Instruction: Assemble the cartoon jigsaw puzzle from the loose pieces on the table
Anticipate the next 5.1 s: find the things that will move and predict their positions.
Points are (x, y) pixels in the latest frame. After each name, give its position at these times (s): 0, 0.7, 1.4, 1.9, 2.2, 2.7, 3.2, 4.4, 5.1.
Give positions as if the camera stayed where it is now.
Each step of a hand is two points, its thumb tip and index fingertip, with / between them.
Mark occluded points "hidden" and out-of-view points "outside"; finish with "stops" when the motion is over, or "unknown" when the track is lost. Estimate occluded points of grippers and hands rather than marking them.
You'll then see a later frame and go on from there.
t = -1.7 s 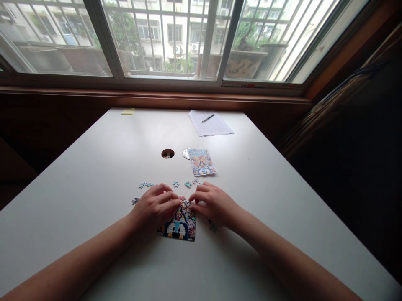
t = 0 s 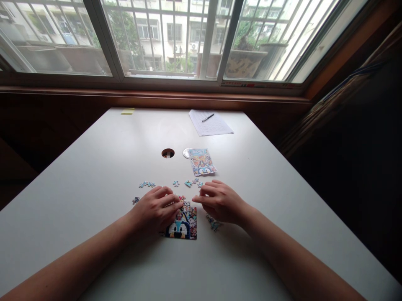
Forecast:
left hand: (177, 210)/(185, 205) (173, 219)/(180, 217) (175, 224)/(184, 218) (175, 223)/(182, 219) (174, 222)/(183, 218) (174, 221)/(183, 218) (175, 222)/(183, 218) (175, 223)/(184, 217) (175, 214)/(183, 208)
right hand: (202, 202)/(193, 202) (208, 194)/(200, 194) (207, 193)/(199, 194) (207, 192)/(199, 192) (207, 193)/(199, 192) (206, 195)/(199, 195) (206, 197)/(198, 198) (205, 198)/(197, 198) (196, 202)/(190, 201)

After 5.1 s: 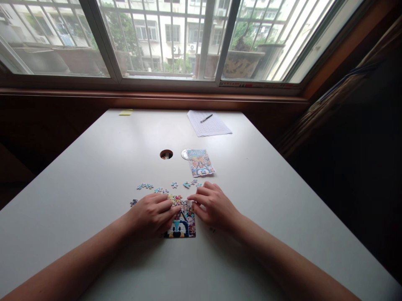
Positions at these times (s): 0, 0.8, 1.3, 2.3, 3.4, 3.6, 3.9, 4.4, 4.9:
multicolored puzzle piece: (185, 203) (185, 204) (185, 204) (184, 204) (183, 205) (184, 206) (192, 194) (208, 202) hidden
left hand: (174, 216)/(181, 209) (175, 215)/(182, 209) (175, 216)/(183, 209) (172, 216)/(184, 209) (173, 216)/(184, 210) (172, 216)/(184, 209) (172, 216)/(185, 209) (172, 216)/(186, 209) (169, 207)/(178, 203)
right hand: (194, 204)/(189, 203) (191, 207)/(184, 203) (191, 207)/(186, 204) (192, 207)/(186, 205) (190, 205)/(188, 206) (190, 206)/(190, 208) (199, 195)/(198, 197) (213, 201)/(213, 202) (206, 196)/(202, 197)

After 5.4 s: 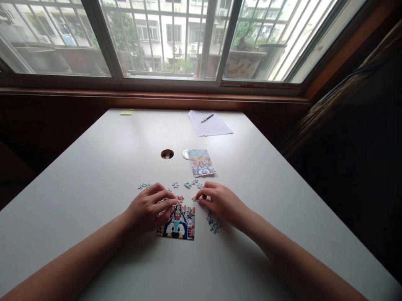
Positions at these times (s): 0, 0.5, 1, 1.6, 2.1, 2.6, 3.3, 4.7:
left hand: (171, 207)/(180, 203) (172, 208)/(182, 205) (172, 210)/(183, 205) (171, 211)/(183, 205) (172, 212)/(183, 205) (171, 213)/(185, 207) (168, 205)/(180, 201) (127, 166)/(131, 162)
right hand: (201, 199)/(195, 200) (198, 200)/(194, 200) (197, 199)/(193, 200) (198, 200)/(195, 200) (198, 201)/(195, 201) (197, 201)/(195, 201) (199, 198)/(198, 196) (231, 167)/(223, 171)

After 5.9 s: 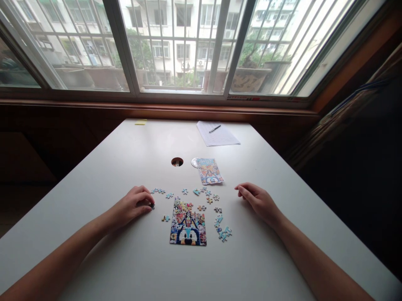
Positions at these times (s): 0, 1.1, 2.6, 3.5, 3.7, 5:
dark patterned puzzle piece: (151, 206) (186, 179) stops
left hand: (151, 206)/(153, 205) (187, 179)/(186, 176) (188, 182)/(188, 182) stops
right hand: (240, 188)/(236, 191) (234, 190)/(230, 192) (222, 189)/(218, 190) stops

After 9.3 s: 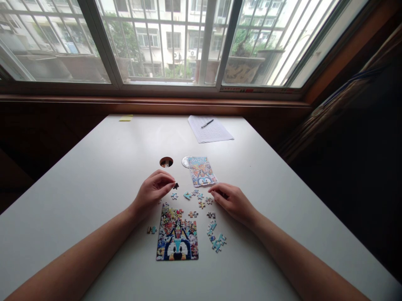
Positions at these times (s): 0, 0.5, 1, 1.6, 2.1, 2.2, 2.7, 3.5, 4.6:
dark patterned puzzle piece: (176, 186) (176, 186) (176, 186) (176, 187) (177, 188) (177, 188) (181, 196) (182, 204) (182, 204)
left hand: (175, 184)/(175, 185) (175, 184)/(176, 184) (174, 184)/(176, 184) (175, 185)/(176, 184) (176, 186)/(178, 185) (177, 188)/(179, 187) (180, 194)/(183, 195) (177, 191)/(182, 189) (146, 179)/(147, 177)

